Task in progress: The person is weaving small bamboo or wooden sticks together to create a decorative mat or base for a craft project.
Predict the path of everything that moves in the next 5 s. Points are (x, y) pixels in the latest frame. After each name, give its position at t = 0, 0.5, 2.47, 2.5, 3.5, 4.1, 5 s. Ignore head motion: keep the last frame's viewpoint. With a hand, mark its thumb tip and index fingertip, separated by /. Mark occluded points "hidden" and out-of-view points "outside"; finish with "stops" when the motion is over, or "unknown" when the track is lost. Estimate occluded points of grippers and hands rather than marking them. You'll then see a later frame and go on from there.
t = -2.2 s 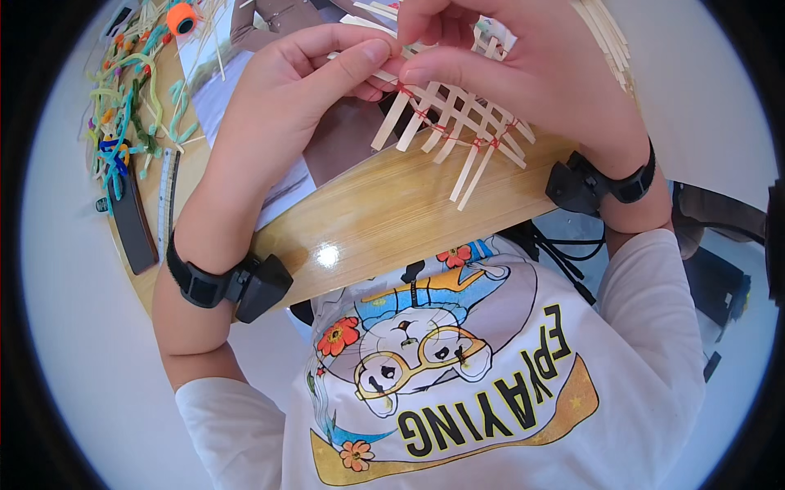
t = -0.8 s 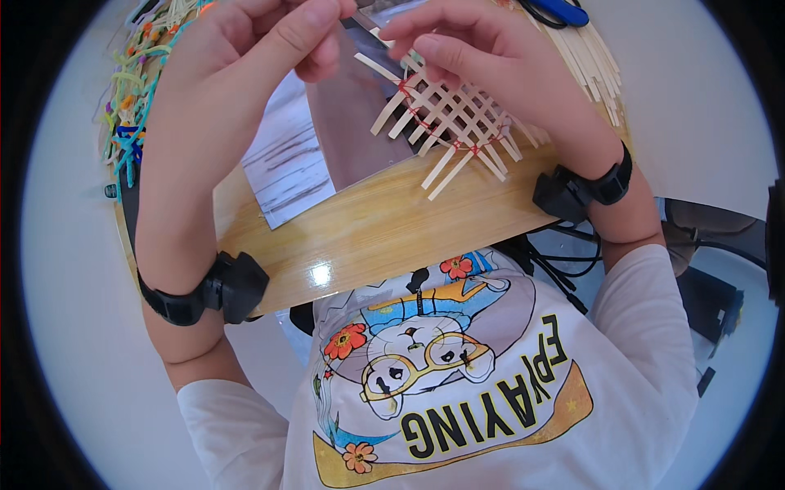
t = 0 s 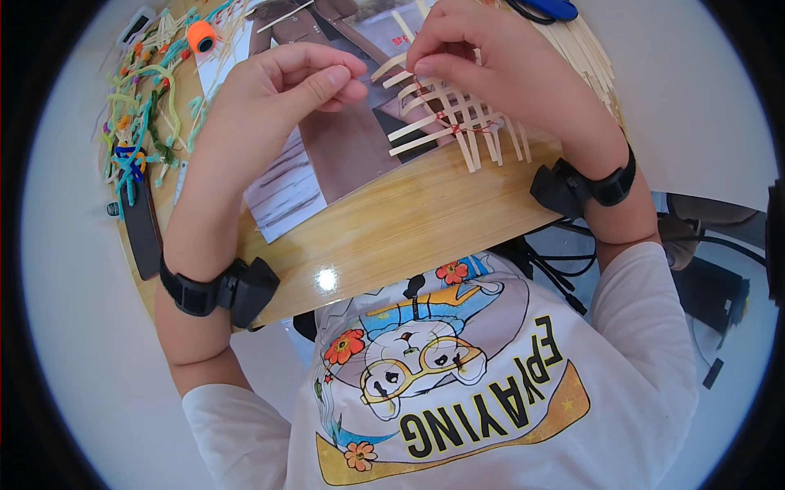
woven bamboo stick mat: (459, 88) (449, 98) (445, 122) (446, 122) (449, 111) (450, 115) (452, 124)
length of red thread: (411, 75) (396, 66) (398, 99) (398, 99) (403, 83) (404, 89) (400, 98)
left hand: (344, 72)/(358, 70) (335, 62)/(350, 61) (349, 107)/(379, 87) (351, 108)/(380, 88) (356, 101)/(358, 89) (360, 84)/(383, 74) (385, 89)/(380, 58)
right hand: (424, 67)/(426, 61) (420, 56)/(420, 58) (404, 73)/(377, 62) (405, 73)/(378, 62) (413, 62)/(390, 51) (411, 64)/(385, 58) (399, 76)/(382, 62)

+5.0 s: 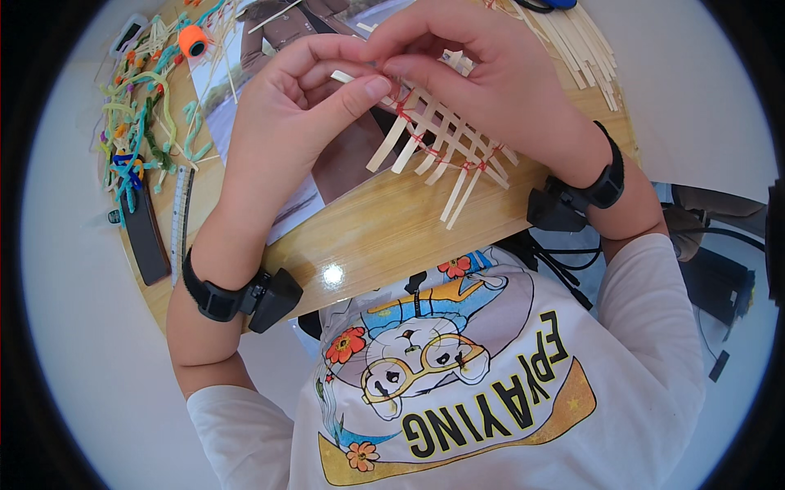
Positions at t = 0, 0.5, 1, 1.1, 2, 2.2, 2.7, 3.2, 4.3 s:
woven bamboo stick mat: (450, 118) (448, 123) (451, 125) (451, 126) (451, 126) (452, 125) (448, 118) (441, 112) (407, 114)
length of red thread: (395, 92) (394, 104) (402, 100) (402, 101) (398, 97) (398, 95) (415, 123) (421, 156) (347, 67)
left hand: (379, 83)/(374, 52) (375, 82)/(366, 50) (382, 86)/(374, 56) (384, 87)/(378, 59) (383, 87)/(378, 57) (382, 86)/(377, 57) (370, 78)/(374, 61) (368, 76)/(372, 57) (319, 38)/(339, 37)
right hand: (393, 70)/(375, 55) (414, 95)/(412, 73) (413, 89)/(413, 71) (411, 93)/(412, 74) (408, 109)/(417, 82) (406, 106)/(419, 83) (439, 129)/(443, 121) (491, 203)/(504, 186) (379, 81)/(366, 55)

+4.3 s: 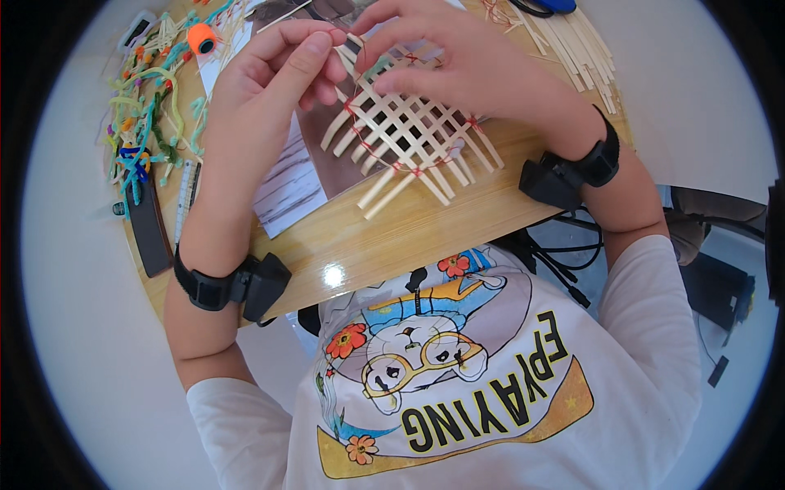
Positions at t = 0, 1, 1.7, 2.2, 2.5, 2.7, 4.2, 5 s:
woven bamboo stick mat: (407, 114) (394, 117) (394, 117) (394, 117) (394, 117) (394, 117) (394, 117) (357, 94)
small thread snips: hidden hidden outside (407, 8) (388, 41) (374, 70) hidden hidden
length of red thread: (350, 67) (317, 47) (291, 82) (289, 88) (289, 89) (291, 100) hidden hidden
left hand: (324, 40)/(342, 39) (287, 24)/(311, 29) (244, 81)/(262, 84) (243, 82)/(266, 79) (236, 86)/(261, 79) (228, 88)/(254, 76) (191, 84)/(202, 76) (280, 136)/(272, 128)
right hand: (380, 82)/(368, 56) (407, 13)/outside outside outside (397, 27)/(384, 13) (379, 82)/(354, 56) outside outside

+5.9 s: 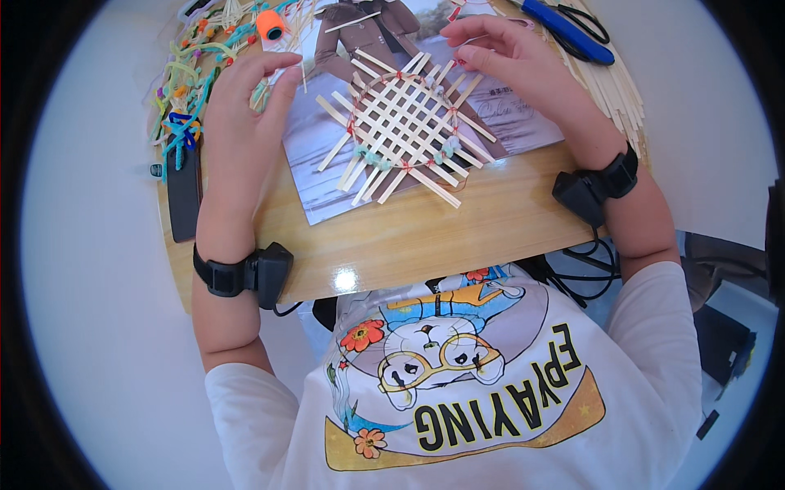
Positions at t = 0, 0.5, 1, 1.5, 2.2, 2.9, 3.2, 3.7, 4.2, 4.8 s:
woven bamboo stick mat: (402, 120) (399, 118) (397, 126) (388, 127) (396, 73) (394, 64) (393, 63) (386, 57) (384, 54) (385, 45)
left hand: (292, 76)/(288, 50) (332, 96)/(324, 95) (338, 82)/(332, 62) (353, 96)/(349, 81) (337, 85)/(330, 62) (331, 82)/(333, 69) (341, 93)/(352, 99) (337, 91)/(347, 94) (340, 87)/(346, 93) (350, 96)/(356, 100)
right hand: (461, 57)/(444, 38) (457, 65)/(442, 41) (446, 74)/(426, 70) (434, 85)/(417, 71) (454, 45)/(441, 33) (457, 49)/(437, 48) (458, 44)/(438, 46) (450, 65)/(431, 56) (448, 63)/(427, 56) (446, 69)/(428, 57)

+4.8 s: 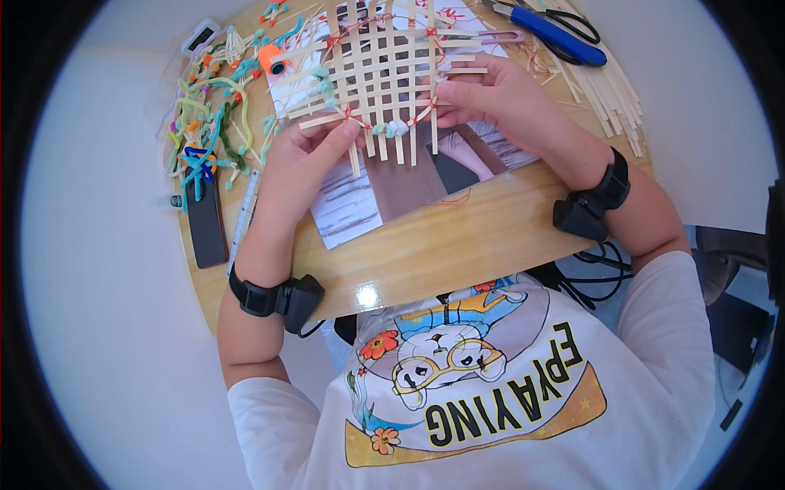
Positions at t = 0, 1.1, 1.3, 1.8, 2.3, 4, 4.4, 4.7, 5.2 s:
woven bamboo stick mat: (381, 73) (378, 77) (379, 76) (364, 63) (371, 69) (368, 65) (369, 72) (380, 72) (386, 74)
left hand: (354, 125)/(360, 127) (323, 103)/(341, 112) (326, 103)/(341, 116) (314, 102)/(330, 103) (321, 107)/(336, 108) (305, 105)/(330, 98) (315, 102)/(321, 89) (336, 112)/(338, 101) (349, 116)/(352, 101)
right hand: (439, 92)/(423, 80) (434, 98)/(416, 105) (435, 98)/(419, 105) (435, 102)/(417, 110) (435, 112)/(416, 123) (447, 106)/(429, 109) (450, 71)/(442, 90) (463, 61)/(443, 75) (453, 80)/(429, 74)

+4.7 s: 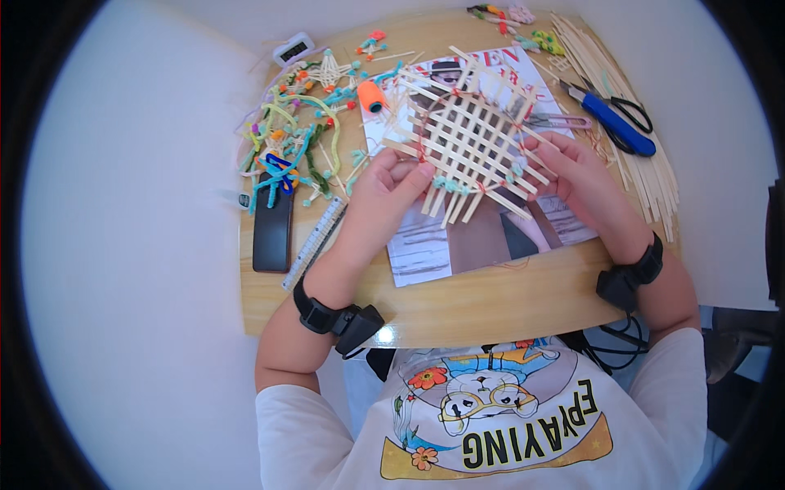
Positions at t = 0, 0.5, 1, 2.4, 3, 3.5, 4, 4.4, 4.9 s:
woven bamboo stick mat: (471, 140) (476, 143) (472, 156) (469, 176) stops
left hand: (427, 167)/(427, 155) (439, 174)/(441, 159) (418, 158)/(402, 130) (467, 223)/(473, 197) (485, 242)/(482, 192) (476, 238)/(485, 187) (470, 259)/(472, 235) (465, 239)/(479, 234) (464, 241)/(478, 233)
right hand: (541, 145)/(521, 152) (531, 161)/(510, 149) (529, 162)/(520, 170) (502, 214)/(497, 200) stops

